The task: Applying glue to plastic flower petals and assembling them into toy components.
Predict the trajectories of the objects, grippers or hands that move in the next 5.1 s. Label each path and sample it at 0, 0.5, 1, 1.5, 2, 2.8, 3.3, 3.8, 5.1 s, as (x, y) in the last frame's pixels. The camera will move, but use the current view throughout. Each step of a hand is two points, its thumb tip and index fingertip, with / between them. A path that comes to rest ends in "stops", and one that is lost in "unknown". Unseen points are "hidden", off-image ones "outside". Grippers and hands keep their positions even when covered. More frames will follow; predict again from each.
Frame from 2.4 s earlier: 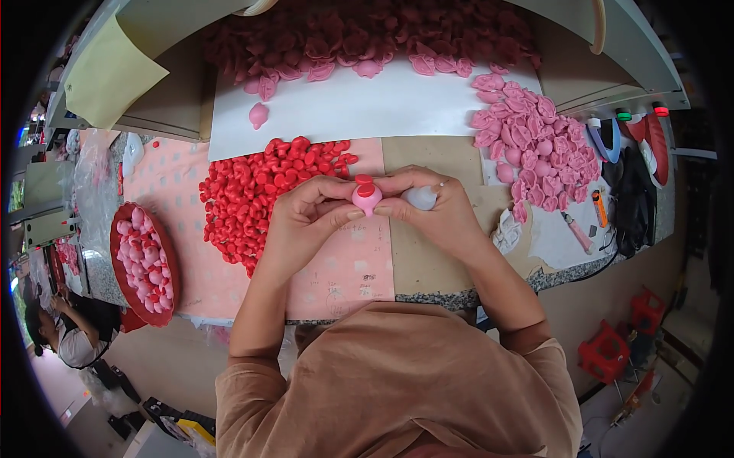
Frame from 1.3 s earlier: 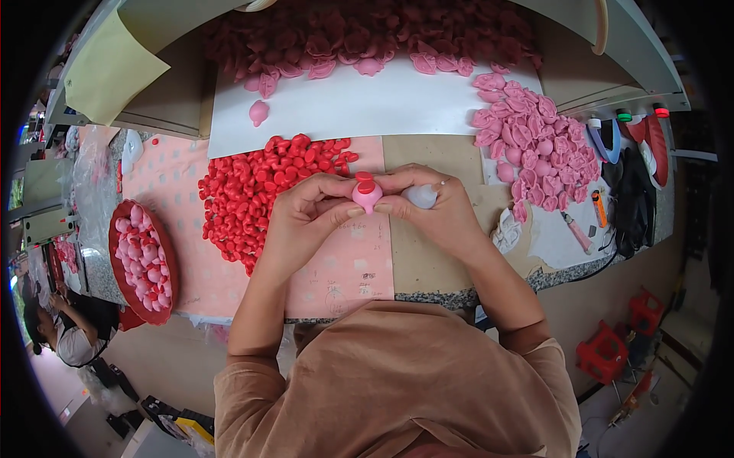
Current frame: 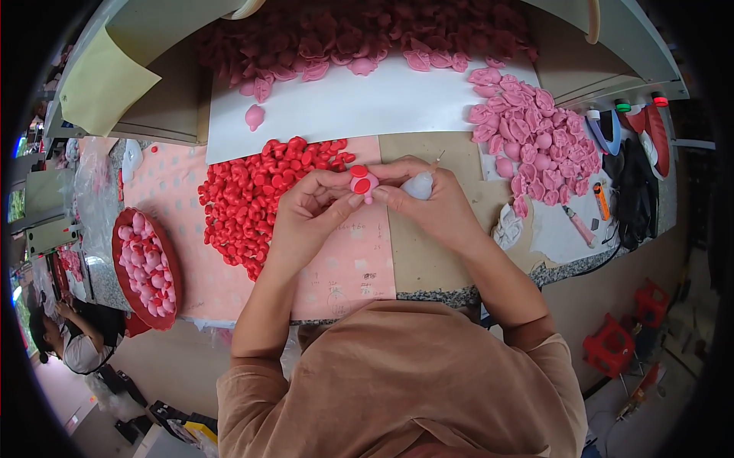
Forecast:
pink toy body with red feet: (364, 183) (366, 180) (349, 187) (337, 181) (343, 178) (346, 179) (353, 181) (322, 184) (342, 179)
white needle-tip glue bottle: (419, 187) (422, 187) (396, 190) (379, 179) (381, 172) (383, 173) (402, 184) (369, 178) (381, 173)
left hand: (355, 201)/(354, 179) (354, 199)/(353, 176) (334, 195)/(334, 180) (324, 188)/(323, 174) (340, 186)/(335, 168) (343, 188)/(336, 170) (334, 191)/(331, 172) (311, 189)/(310, 173) (331, 188)/(329, 168)
right hand: (381, 192)/(372, 172) (382, 193)/(373, 172) (369, 197)/(364, 176) (363, 190)/(359, 171) (361, 188)/(357, 170) (365, 190)/(359, 172) (375, 190)/(370, 177) (354, 194)/(348, 179) (359, 190)/(355, 173)

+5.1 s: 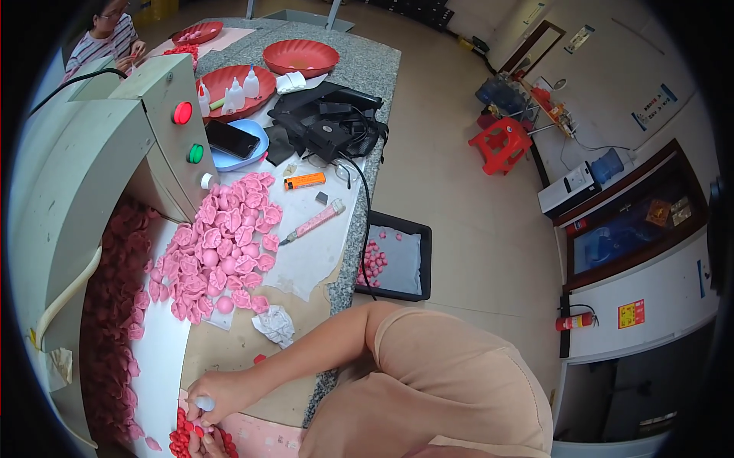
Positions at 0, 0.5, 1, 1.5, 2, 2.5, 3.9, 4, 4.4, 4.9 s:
white needle-tip glue bottle: (204, 403) (221, 396) (224, 407) (222, 404) (223, 405) (222, 401) (215, 392) (213, 395) (219, 387) (217, 388)
left hand: (206, 436)/(195, 429) (219, 433)/(204, 425) (222, 431)/(195, 422) (222, 432)/(194, 423) (220, 430)/(197, 425) (216, 426)/(196, 423) outside outside (125, 394)/(111, 389) (147, 438)/(138, 429)
right hand: (210, 424)/(200, 419) (218, 418)/(204, 416) (217, 421)/(196, 420) (218, 421)/(193, 416) (221, 422)/(196, 418) (220, 419)/(196, 413) (204, 402)/(190, 392) (204, 412)/(187, 403) (210, 405)/(189, 397) (212, 409)/(198, 403)

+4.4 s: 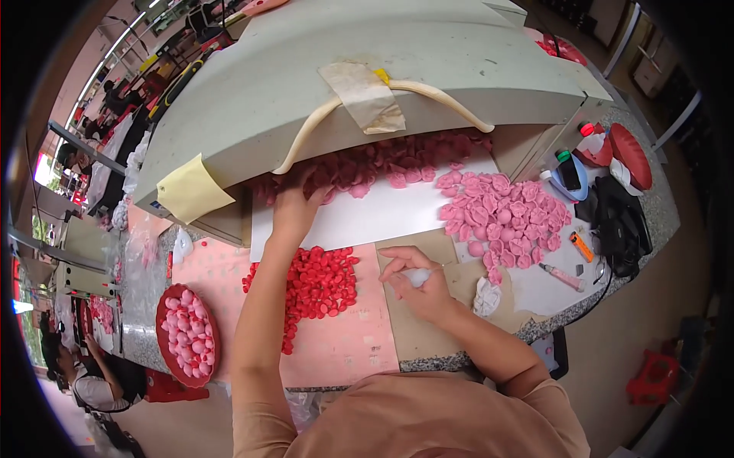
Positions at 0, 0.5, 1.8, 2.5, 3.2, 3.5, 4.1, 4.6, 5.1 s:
white needle-tip glue bottle: (415, 276) (404, 274) (388, 269) (407, 249) (397, 266) stops
pink plastic petal shell: hidden (297, 225) (337, 269) (352, 260) (348, 255) (359, 259) (365, 260) (364, 262) (363, 256)
red plastic toy feet: hidden hidden (363, 262) (376, 245) (372, 263) stops
left hand: (322, 189)/(314, 173) (304, 223)/(303, 212) (354, 260)/(357, 263) (347, 252)/(360, 238) (339, 253)/(350, 248) (354, 261)/(354, 257) (358, 264)/(362, 261) (358, 265)/(363, 264) (356, 264)/(364, 257)
right hand: (392, 275)/(384, 252) (379, 277)/(375, 262) (366, 271)/(363, 253) (380, 251)/(373, 238) (374, 264)/(369, 252) (376, 266)/(371, 254) (373, 271)/(367, 263) (370, 272)/(364, 266) (374, 262)/(365, 261)

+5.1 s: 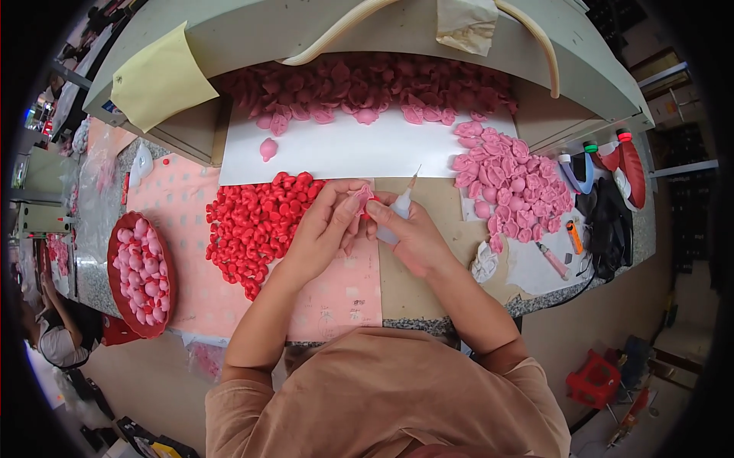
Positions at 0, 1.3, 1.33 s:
white needle-tip glue bottle: (396, 216) (423, 188) (424, 190)
pink plastic petal shell: (364, 196) (347, 206) (348, 206)
red plastic toy feet: (369, 207) (333, 212) (334, 212)
left hand: (354, 204)/(363, 197) (315, 199)/(348, 186) (316, 199)/(349, 187)
right hand: (375, 205)/(361, 202) (420, 196)/(421, 184) (424, 195)/(424, 184)

